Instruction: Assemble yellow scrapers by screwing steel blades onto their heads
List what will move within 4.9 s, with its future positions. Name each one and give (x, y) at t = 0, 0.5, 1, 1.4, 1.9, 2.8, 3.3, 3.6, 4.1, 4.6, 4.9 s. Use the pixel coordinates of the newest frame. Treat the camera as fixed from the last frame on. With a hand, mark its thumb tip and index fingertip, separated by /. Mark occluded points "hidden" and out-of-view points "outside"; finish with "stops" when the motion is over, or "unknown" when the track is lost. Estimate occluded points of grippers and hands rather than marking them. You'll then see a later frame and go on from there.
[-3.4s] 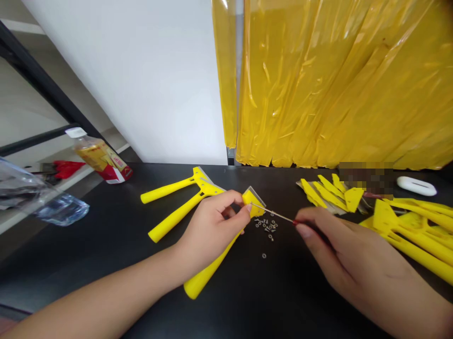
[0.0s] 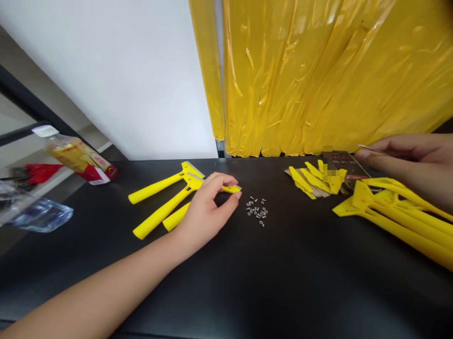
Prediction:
small red-handled screwdriver: hidden hidden hidden (267, 225) (286, 242) (300, 172) (298, 163) (285, 198) (290, 182) (307, 195) (324, 208)
yellow scraper handle: (393, 226) (322, 222) (268, 219) (233, 217) (218, 212) (225, 220) (224, 224) stops
yellow blade clamp plate: hidden hidden hidden hidden hidden hidden hidden (293, 194) (287, 181) (288, 185) (288, 185)
left hand: (237, 192)/(241, 187) (237, 191)/(245, 184) (262, 202)/(260, 179) (230, 167)/(240, 170) (214, 166)/(235, 190) (244, 180)/(239, 195) (248, 183)/(241, 195) (248, 182)/(242, 195) (248, 185)/(246, 202) (249, 185)/(244, 199) (246, 184)/(242, 198)

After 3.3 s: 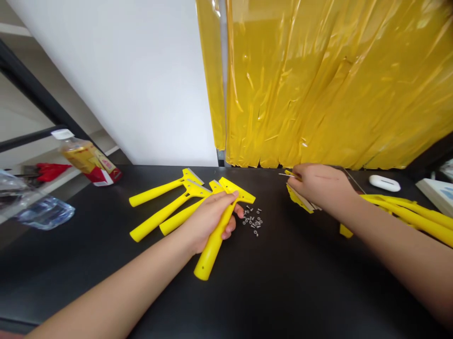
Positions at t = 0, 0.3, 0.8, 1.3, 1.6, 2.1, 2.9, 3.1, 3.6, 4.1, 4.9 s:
small red-handled screwdriver: (294, 176) (280, 209) (285, 194) (300, 207) (314, 220) (289, 213) (292, 181) (281, 185) (284, 183) (298, 166) hidden
yellow scraper handle: (219, 231) (219, 231) (217, 231) (216, 229) (216, 230) (216, 230) (228, 239) (226, 236) (221, 233) (229, 254) (231, 267)
steel blade: hidden hidden (294, 213) (294, 213) (294, 213) (287, 214) (253, 180) (248, 188) (250, 185) (288, 201) (275, 233)
yellow blade clamp plate: hidden (286, 205) (282, 193) (267, 189) stops
left hand: (243, 192)/(237, 204) (244, 191)/(237, 203) (244, 194)/(241, 211) (244, 194)/(239, 208) (242, 193)/(237, 206) (242, 194)/(237, 206) (251, 204)/(250, 214) (249, 199)/(249, 209) (241, 189)/(245, 209) (266, 222)/(262, 236) (273, 232)/(268, 244)
right hand: (292, 177)/(297, 186) (283, 207)/(287, 210) (280, 193)/(284, 197) (309, 288)/outside (283, 196)/(275, 207) (293, 215)/(293, 215) (267, 191)/(276, 195) (262, 197)/(272, 202) (266, 191)/(271, 195) (277, 171)/(284, 190) (254, 209)/(273, 221)

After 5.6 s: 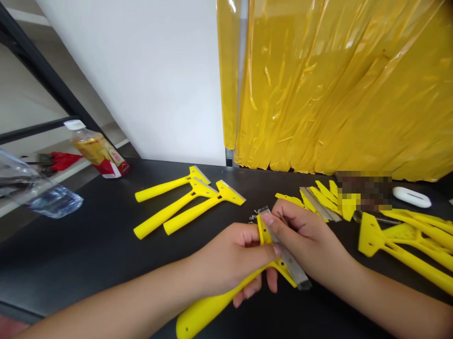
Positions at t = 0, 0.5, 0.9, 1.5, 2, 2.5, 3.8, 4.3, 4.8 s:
small red-handled screwdriver: hidden (295, 223) (288, 219) (295, 221) (285, 222) (294, 214) (289, 213) (292, 208) (292, 208)
yellow scraper handle: (235, 287) (230, 285) (230, 284) (229, 282) (230, 284) (229, 285) (229, 283) (230, 282) (220, 245)
steel blade: (285, 250) (282, 247) (282, 249) (283, 245) (283, 250) (284, 252) (283, 252) (284, 255) (251, 198)
left hand: (288, 249)/(279, 264) (283, 248)/(273, 267) (281, 250)/(266, 269) (281, 243)/(267, 267) (288, 253)/(268, 278) (285, 251)/(267, 273) (279, 245)/(266, 269) (282, 248)/(264, 277) (254, 194)/(247, 220)
right hand: (265, 216)/(280, 234) (270, 222)/(263, 211) (265, 219)/(265, 221) (278, 219)/(264, 212) (271, 224)/(260, 224) (272, 219)/(272, 233) (266, 224)/(267, 227) (268, 223)/(276, 226) (269, 209)/(276, 220)

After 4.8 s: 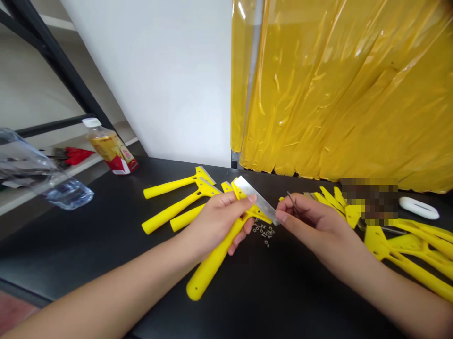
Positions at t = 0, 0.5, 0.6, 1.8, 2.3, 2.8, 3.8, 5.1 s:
small red-handled screwdriver: (297, 211) (301, 217) (307, 230) (290, 216) (289, 213) (298, 212) (299, 203) (295, 209)
yellow scraper handle: (225, 243) (222, 246) (220, 247) (228, 254) (228, 254) (229, 254) (227, 254) (231, 261)
steel blade: (257, 200) (259, 200) (260, 201) (260, 207) (262, 207) (261, 206) (261, 207) (271, 222)
yellow blade clamp plate: (285, 200) (285, 200) (285, 200) (285, 200) (285, 200) (285, 200) (292, 200) (274, 215)
left hand: (260, 196)/(252, 220) (256, 194)/(254, 219) (257, 196)/(255, 222) (263, 204)/(256, 237) (262, 205)/(257, 237) (266, 208)/(256, 229) (263, 211)/(255, 234) (267, 220)/(265, 238)
right hand: (274, 211)/(281, 222) (281, 218)/(280, 224) (282, 221)/(281, 226) (268, 220)/(291, 236) (272, 217)/(284, 235) (281, 207)/(284, 221) (287, 207)/(299, 210) (278, 207)/(282, 224)

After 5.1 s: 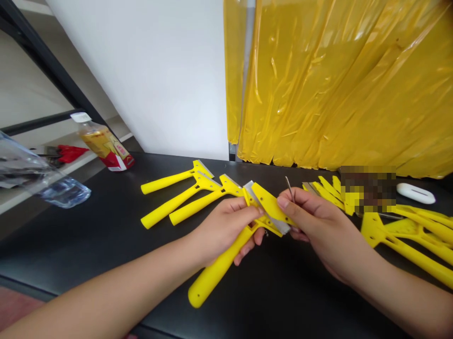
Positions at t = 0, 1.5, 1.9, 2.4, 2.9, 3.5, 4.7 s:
small red-handled screwdriver: (293, 199) (283, 199) (282, 201) (283, 202) (295, 211) (300, 194) (285, 207)
yellow scraper handle: (231, 251) (232, 249) (232, 248) (230, 249) (224, 233) (236, 247) (222, 234)
steel blade: (270, 212) (266, 197) (266, 197) (266, 198) (268, 201) (267, 188) (248, 180)
yellow blade clamp plate: (272, 204) (264, 206) (265, 206) (265, 207) (272, 213) (269, 199) (245, 189)
left hand: (265, 210)/(264, 228) (269, 206)/(264, 222) (266, 205)/(264, 228) (268, 209)/(262, 231) (253, 220)/(255, 219) (276, 202)/(276, 219) (254, 191)/(252, 215)
right hand: (276, 197)/(281, 214) (266, 216)/(276, 210) (268, 212)/(274, 215) (266, 212)/(275, 217) (273, 214)/(290, 235) (282, 205)/(290, 214) (274, 212)/(276, 216)

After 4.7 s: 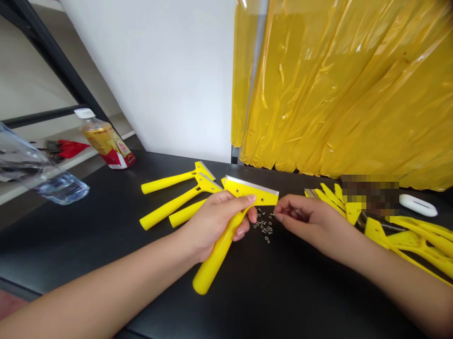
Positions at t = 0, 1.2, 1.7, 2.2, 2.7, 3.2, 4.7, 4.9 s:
small red-handled screwdriver: (289, 214) (311, 213) (310, 215) (313, 215) (313, 211) (313, 214) (311, 211) (309, 213)
steel blade: (253, 185) (266, 193) (265, 192) stops
yellow blade clamp plate: (251, 194) (264, 203) (262, 203) stops
left hand: (259, 196)/(256, 221) (272, 209)/(262, 232) (268, 205)/(260, 230) (269, 205)/(257, 230) (271, 206)/(256, 231) (270, 205)/(256, 232) (269, 206)/(257, 227) (269, 205)/(258, 226)
right hand: (277, 218)/(278, 222) (292, 204)/(293, 221) (283, 212)/(284, 221) (290, 204)/(295, 224) (289, 211)/(297, 224) (294, 203)/(300, 224) (290, 201)/(294, 217) (290, 202)/(294, 220)

